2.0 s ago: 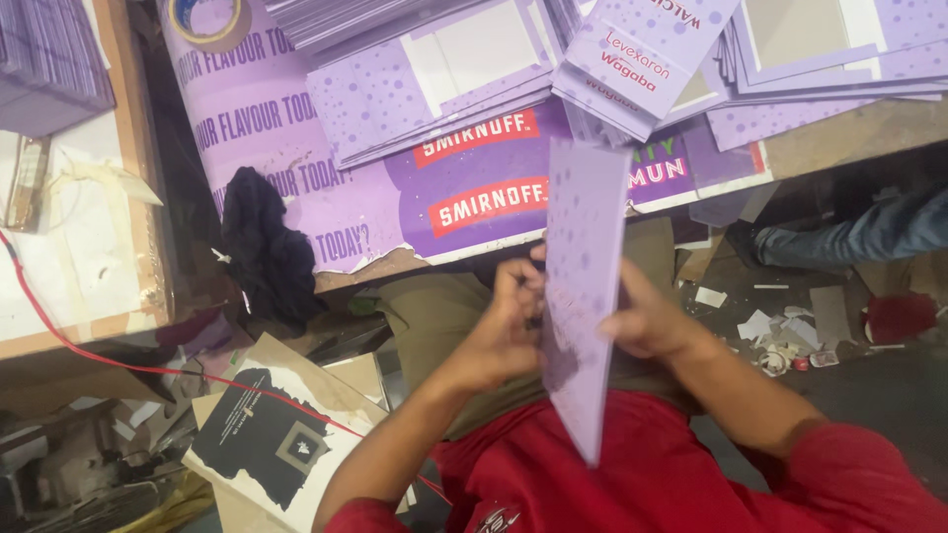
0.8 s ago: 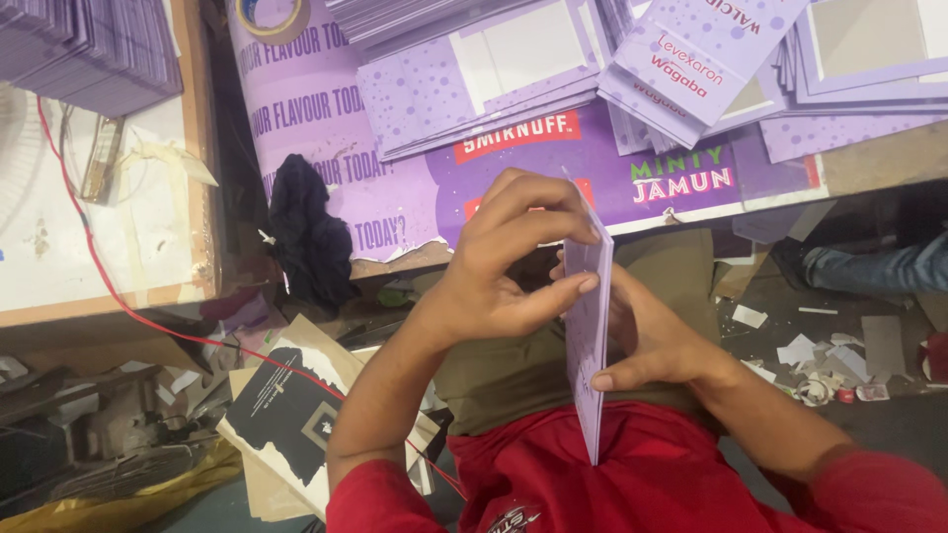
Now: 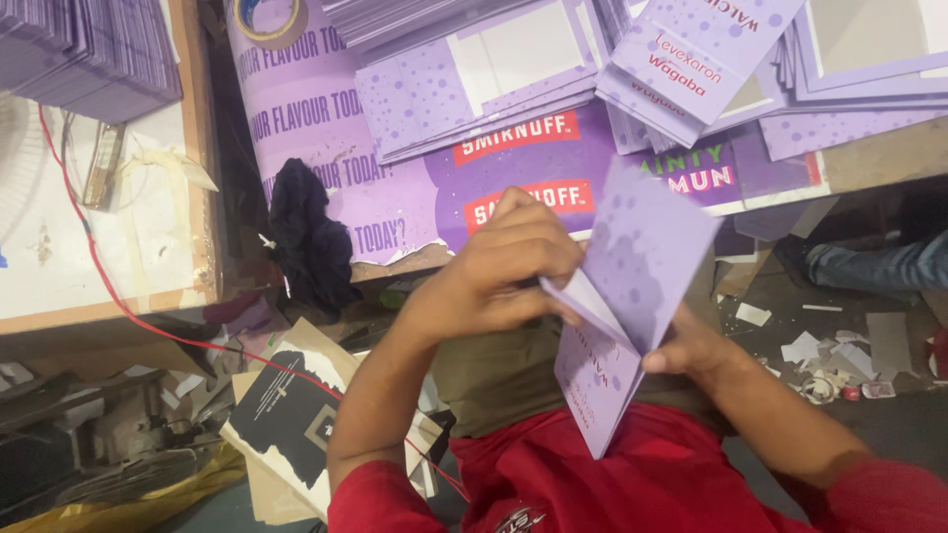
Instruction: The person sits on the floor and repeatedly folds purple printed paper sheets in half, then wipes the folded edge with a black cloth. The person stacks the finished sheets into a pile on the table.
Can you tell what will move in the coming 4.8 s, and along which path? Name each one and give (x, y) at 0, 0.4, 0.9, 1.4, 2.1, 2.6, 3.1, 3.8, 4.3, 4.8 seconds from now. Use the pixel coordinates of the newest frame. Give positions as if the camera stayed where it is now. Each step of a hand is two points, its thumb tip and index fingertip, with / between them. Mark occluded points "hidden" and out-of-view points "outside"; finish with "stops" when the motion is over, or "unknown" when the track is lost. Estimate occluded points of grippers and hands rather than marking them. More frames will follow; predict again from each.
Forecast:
black cloth: (308, 240) (308, 240) (308, 240) (308, 240) (286, 211) (511, 216) (329, 234) (390, 220) (276, 215) (309, 248)
purple printed sheet: (581, 318) (423, 287) (530, 281) (549, 235) (474, 217) (469, 219) (471, 225) (437, 237) (467, 211) (460, 218)
bunch of purple printed sheets: (637, 289) (792, 124) (736, 32) stops
left hand: (579, 323)/(562, 285) (351, 308)/(264, 259) (613, 254)/(638, 241) (641, 307)/(650, 281) (315, 214)/(278, 194) (572, 187)/(559, 134) (330, 246)/(317, 246) (412, 240)/(398, 208) (306, 221)/(280, 194) (429, 229)/(342, 203)
right hand: (643, 363)/(597, 254) (916, 45)/(842, 8) (727, 249)/(631, 157) (661, 174)/(631, 185) (557, 164)/(547, 157) (567, 152)/(550, 163) (558, 156)/(542, 168) (547, 254)/(522, 251) (588, 245)/(551, 235) (511, 259)/(477, 232)

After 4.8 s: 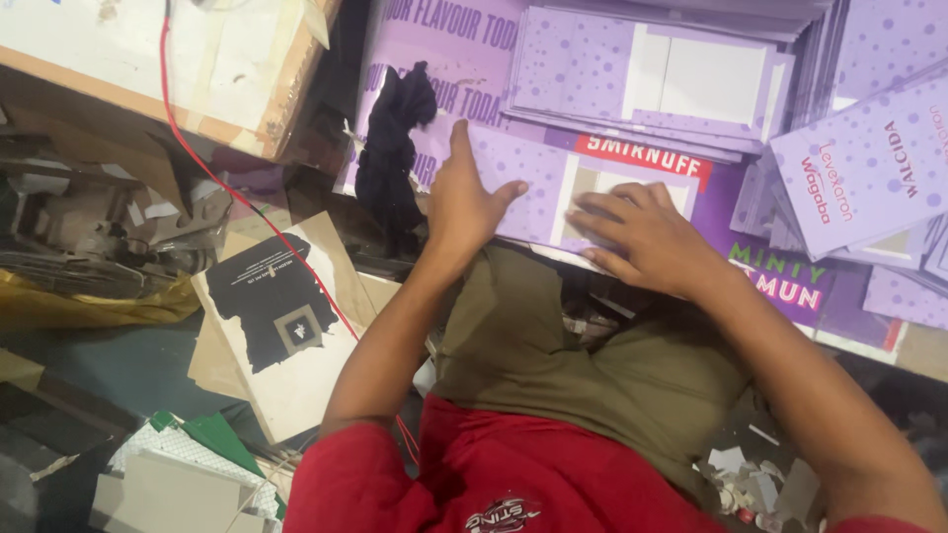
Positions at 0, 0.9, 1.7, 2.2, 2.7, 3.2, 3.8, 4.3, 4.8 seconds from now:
purple printed sheet: (563, 190) (548, 203) (553, 186) (557, 184) (587, 196) (670, 77) (657, 66) (658, 61) (649, 69)
bunch of purple printed sheets: (881, 166) (881, 166) (881, 166) (881, 166) (881, 166) (881, 166) (924, 148) (944, 140) outside
left hand: (525, 183)/(455, 110) (455, 181)/(441, 169) (479, 170)/(463, 146) (450, 177)/(435, 172) (486, 193)/(481, 170) (579, 62)/(550, 60) (561, 62)/(549, 37) (640, 111)/(611, 54) (813, 155)/(786, 118)
right hand: (589, 255)/(569, 212) (572, 215)/(556, 180) (546, 232)/(519, 187) (546, 236)/(511, 197) (552, 262)/(534, 210) (795, 190)/(903, 168) (879, 214)/(912, 209) (876, 211)/(905, 203) (874, 215)/(900, 209)

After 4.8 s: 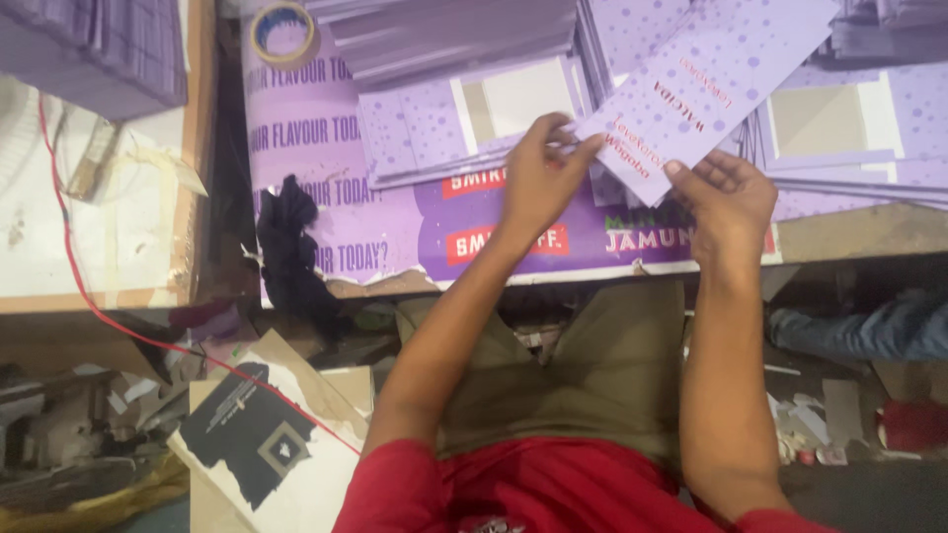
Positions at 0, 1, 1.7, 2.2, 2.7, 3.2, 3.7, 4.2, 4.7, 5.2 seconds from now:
black cloth: (293, 252) (293, 252) (293, 252) (240, 236) (389, 235) (355, 295) (249, 230) (256, 266) stops
purple printed sheet: hidden (462, 204) (443, 244) (418, 239) (438, 259) (452, 274) (415, 263) (425, 267) (436, 266) (440, 265)
bunch of purple printed sheets: (699, 96) (692, 118) stops
left hand: (592, 143)/(568, 121) (366, 278)/(387, 265) (350, 265)/(338, 252) (255, 259)/(232, 234) (437, 264)/(420, 242) (433, 265)/(426, 245) (318, 237)/(271, 225) (396, 260)/(381, 241) (357, 279)/(349, 265) (368, 284)/(349, 243)
right hand: (674, 165)/(697, 151) (621, 195)/(573, 192) (543, 253)/(544, 253) (438, 290)/(422, 235) (456, 307)/(447, 252) (455, 311)/(453, 250) (451, 317)/(436, 248) (450, 316)/(425, 270) (437, 327)/(401, 278) (455, 319)/(406, 272)

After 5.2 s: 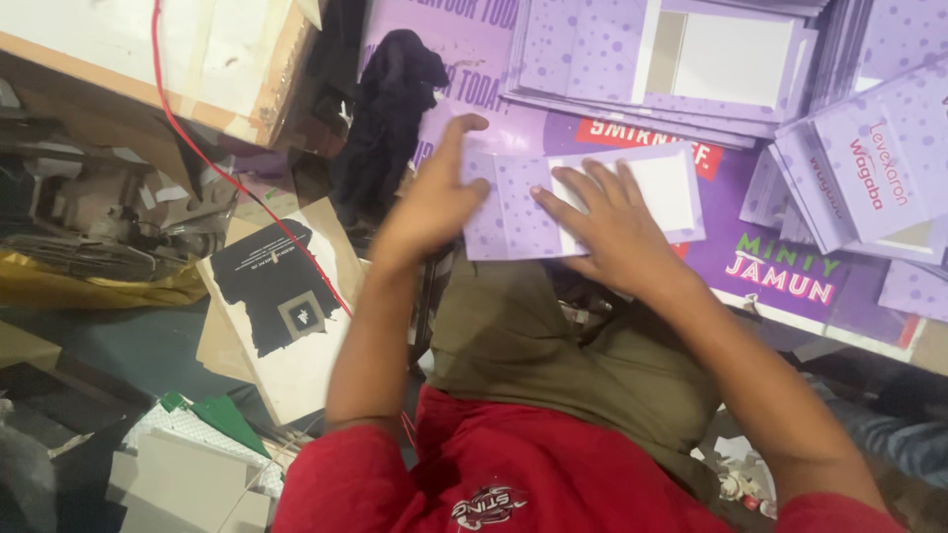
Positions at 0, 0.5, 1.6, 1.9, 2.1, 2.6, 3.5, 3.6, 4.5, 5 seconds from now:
black cloth: (387, 124) (387, 124) (588, 150) (547, 124) (386, 76) (514, 169) (442, 123) stops
purple printed sheet: (570, 203) (533, 221) (567, 194) (574, 187) (567, 186) (584, 191) (591, 197) (593, 127) (684, 44) (678, 49)
bunch of purple printed sheets: (896, 160) (896, 160) (896, 160) (896, 160) (896, 160) (896, 160) (896, 160) (896, 160) outside outside
left hand: (480, 191)/(477, 136) (430, 147)/(439, 160) (588, 209)/(601, 171) (574, 178)/(561, 164) (428, 111)/(408, 105) (627, 208)/(611, 180) (512, 166)/(509, 157) (493, 124)/(506, 123) (705, 132)/(693, 99) (939, 236)/(922, 159)
right hand: (563, 267)/(536, 196) (619, 220)/(628, 188) (680, 206)/(683, 199) (683, 199)/(681, 196) (686, 203)/(685, 199) (685, 204)/(687, 199) (751, 232)/(758, 231) (836, 205)/(839, 206) (915, 220)/(940, 210) outside

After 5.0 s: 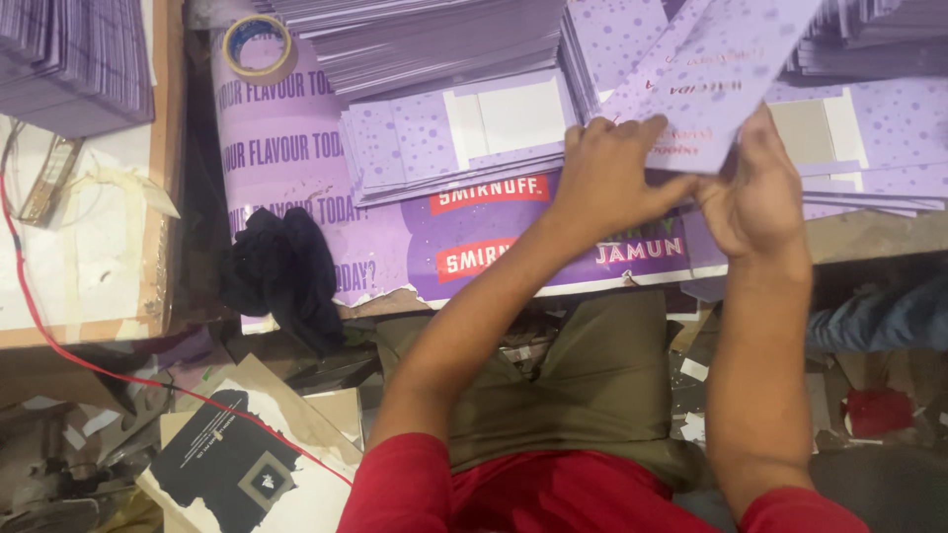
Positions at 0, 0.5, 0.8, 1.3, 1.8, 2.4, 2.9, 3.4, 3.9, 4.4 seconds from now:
black cloth: (283, 277) (283, 277) (283, 277) (283, 277) (283, 277) (283, 277) (283, 277) (287, 262) (298, 242) (361, 262)
purple printed sheet: hidden hidden hidden hidden hidden (617, 44) (511, 280) (457, 241) (455, 253) (465, 254)
bunch of purple printed sheets: (726, 74) (714, 38) (712, 43) (704, 68) (724, 64) (709, 77) (685, 117) stops
left hand: (694, 184)/(659, 135) (675, 144)/(670, 102) (673, 121)/(670, 89) (668, 103)/(667, 93) (681, 109)/(678, 102) (573, 76)/(573, 56) (374, 293)/(386, 277) (337, 288)/(280, 252) (330, 240)/(315, 222) (391, 259)/(390, 236)
right hand: (740, 128)/(726, 86) (712, 87)/(716, 49) (712, 86)/(714, 55) (695, 103)/(699, 75) (699, 111)/(685, 87) (724, 115)/(747, 87) (600, 222)/(565, 203) (553, 244)/(547, 244) (538, 254)/(544, 250) (543, 251)/(549, 249)

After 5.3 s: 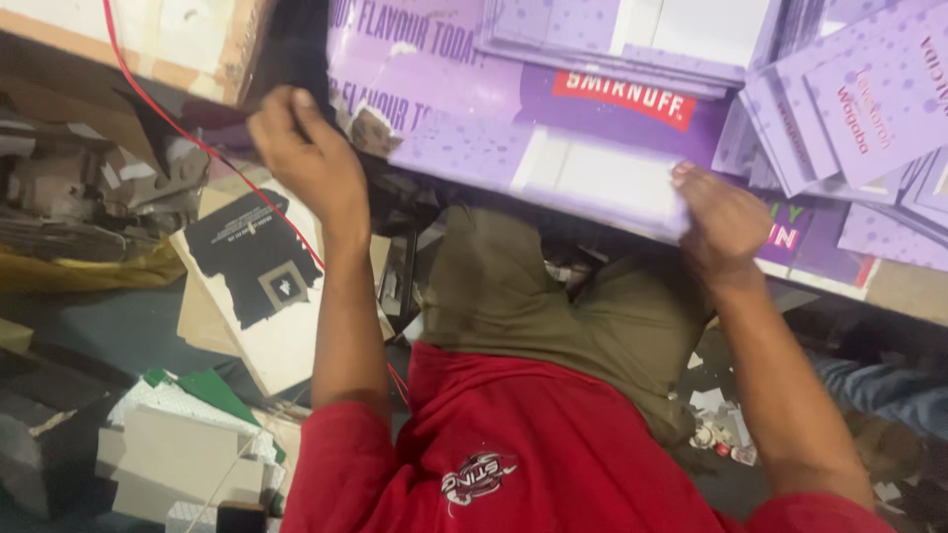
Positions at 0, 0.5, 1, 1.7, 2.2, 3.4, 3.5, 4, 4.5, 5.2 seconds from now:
black cloth: (293, 67) (497, 141) (458, 141) (368, 91) stops
purple printed sheet: (541, 166) (562, 172) (553, 174) (547, 150) (588, 151) (548, 148) (556, 151) (533, 144) (548, 150) outside
left hand: (303, 99)/(300, 92) (559, 157)/(546, 147) (495, 143)/(493, 121) (523, 135)/(468, 77) (653, 174)/(642, 147) (452, 117)/(440, 115) (499, 153)/(490, 140) (430, 122)/(428, 124) (438, 138)/(431, 111) outside
right hand: (682, 189)/(683, 184) (577, 247)/(575, 168) (576, 242)/(577, 161) (576, 229)/(562, 169) (582, 210)/(573, 180) (523, 233)/(498, 160) (528, 229)/(509, 169) (528, 226)/(499, 165) (546, 230)/(534, 165) (618, 87)/(640, 40)

